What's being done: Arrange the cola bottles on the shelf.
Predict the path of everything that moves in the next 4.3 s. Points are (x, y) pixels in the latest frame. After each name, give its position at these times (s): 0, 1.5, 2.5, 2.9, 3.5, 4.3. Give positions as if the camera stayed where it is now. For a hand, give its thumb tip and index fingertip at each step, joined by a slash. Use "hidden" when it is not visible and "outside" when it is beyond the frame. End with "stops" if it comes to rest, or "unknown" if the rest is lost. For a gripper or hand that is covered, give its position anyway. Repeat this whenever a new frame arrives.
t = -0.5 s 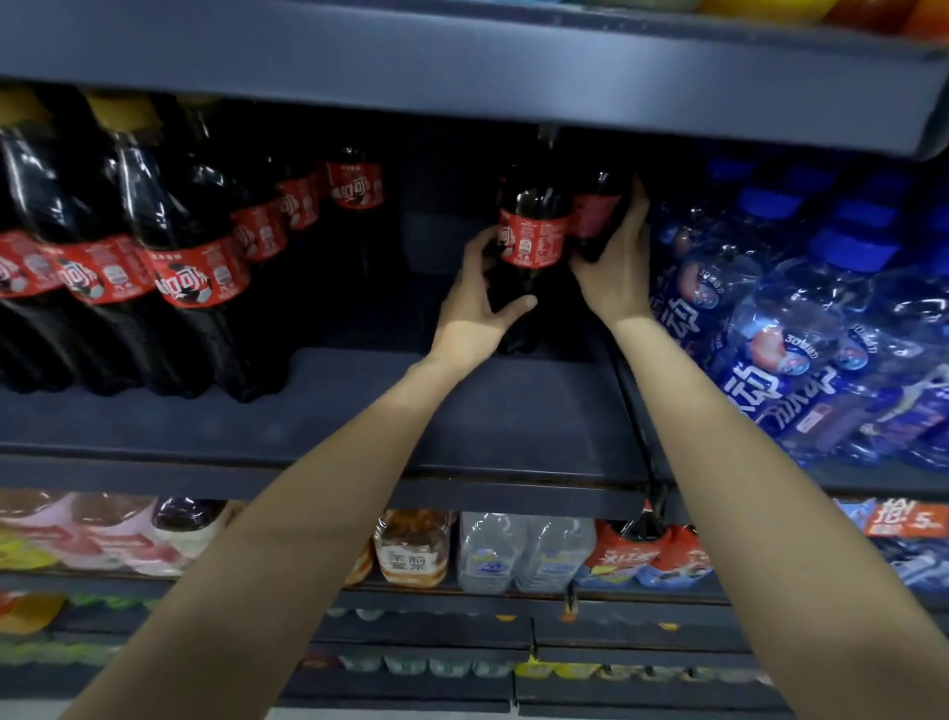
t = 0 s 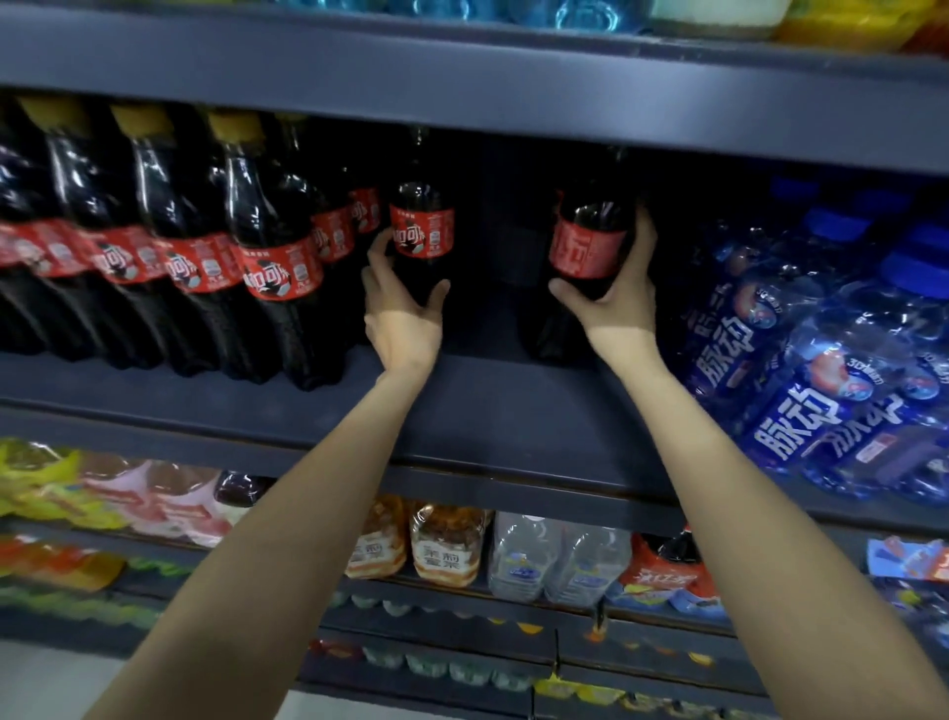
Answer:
cola bottle with red label: (584, 252) (395, 246) (383, 246) (383, 246) hidden hidden
cola bottle with red label: hidden (563, 218) (559, 232) (427, 278) (362, 281) (362, 281)
left hand: (443, 278)/(385, 231) (403, 344)/(359, 283) (486, 315)/(462, 268) (401, 328)/(376, 267) (342, 345)/(244, 272) (369, 349)/(254, 273)
right hand: (553, 284)/(633, 209) (377, 296)/(423, 215) (521, 288)/(580, 236) (395, 345)/(456, 269) (383, 318)/(438, 260) (402, 237)/(429, 223)

